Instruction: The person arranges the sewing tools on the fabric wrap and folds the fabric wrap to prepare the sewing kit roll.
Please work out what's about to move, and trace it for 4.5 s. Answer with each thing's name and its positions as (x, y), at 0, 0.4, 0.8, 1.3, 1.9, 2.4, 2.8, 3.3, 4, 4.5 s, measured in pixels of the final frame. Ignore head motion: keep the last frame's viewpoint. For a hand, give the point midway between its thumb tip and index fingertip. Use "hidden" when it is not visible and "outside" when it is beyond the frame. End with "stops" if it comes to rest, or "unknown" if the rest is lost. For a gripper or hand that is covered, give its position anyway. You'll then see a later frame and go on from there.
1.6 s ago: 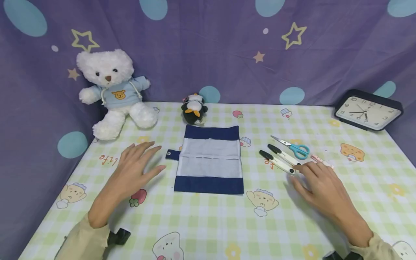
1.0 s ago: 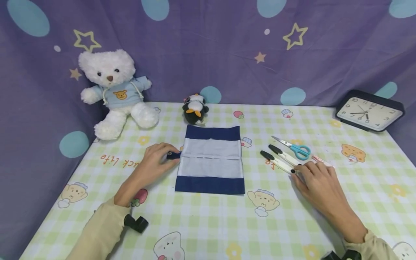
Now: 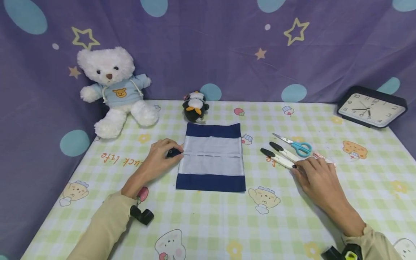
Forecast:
white thread snips with black cap: (278, 159) (277, 156) (278, 154) (277, 149) (266, 143) (252, 138) (241, 138) (231, 138) (223, 138) (219, 138)
right hand: (289, 166) (290, 162) (291, 155) (290, 146) (279, 136) (264, 130) (251, 128) (240, 127) (229, 124) (222, 124)

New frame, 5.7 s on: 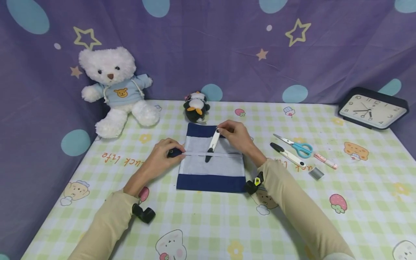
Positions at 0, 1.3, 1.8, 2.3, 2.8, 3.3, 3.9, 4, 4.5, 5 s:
white thread snips with black cap: (213, 144) (209, 154) stops
right hand: (213, 129) (205, 138) (205, 141) (204, 141) (207, 140) (223, 136) (245, 140) (249, 140) (271, 146) (293, 155)

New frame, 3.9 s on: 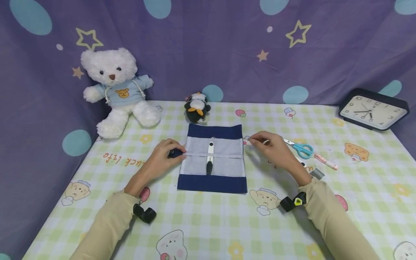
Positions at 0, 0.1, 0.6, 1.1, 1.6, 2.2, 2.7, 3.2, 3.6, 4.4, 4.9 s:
white thread snips with black cap: (287, 155) (287, 155) (287, 155) (287, 155) (287, 155) (288, 154) (288, 154) (288, 152) (289, 150) (288, 145) (280, 142)
right hand: (245, 140) (249, 141) (272, 146) (294, 156) (299, 163) (298, 166) (300, 164) (301, 160) (303, 154) (302, 143) (293, 138)

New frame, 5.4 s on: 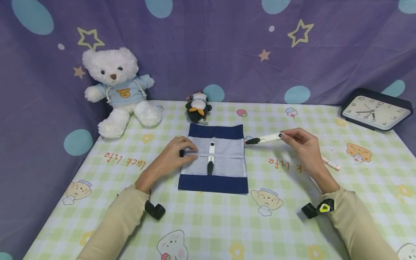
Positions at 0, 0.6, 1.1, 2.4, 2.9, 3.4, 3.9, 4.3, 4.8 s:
white thread snips with black cap: (265, 139) (241, 134) (226, 136) (210, 135) (208, 137) (207, 140) (206, 143) (205, 145) (205, 147)
right hand: (277, 134) (253, 129) (235, 128) (210, 118) (207, 122) (205, 125) (204, 128) (203, 129) (202, 131)

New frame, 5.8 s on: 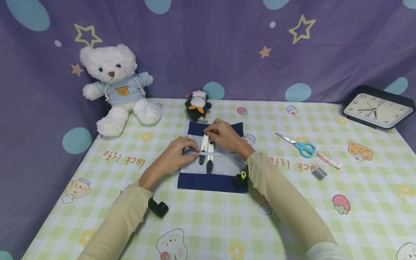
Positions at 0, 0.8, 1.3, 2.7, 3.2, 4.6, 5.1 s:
white thread snips with black cap: (204, 148) (204, 150) (203, 152) (203, 156) stops
left hand: (195, 155) (194, 154) (195, 154) (195, 154) (193, 154) (181, 153) (181, 153)
right hand: (200, 133) (199, 134) (198, 136) (196, 142) (198, 138) (289, 133) (308, 143)

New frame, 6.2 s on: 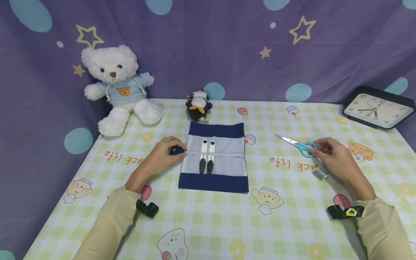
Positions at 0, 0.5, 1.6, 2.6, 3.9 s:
scissors with turquoise handles: (298, 145) (298, 144) (299, 139) (274, 132) (238, 138)
right hand: (307, 146) (307, 144) (311, 135) (284, 124) (241, 122)

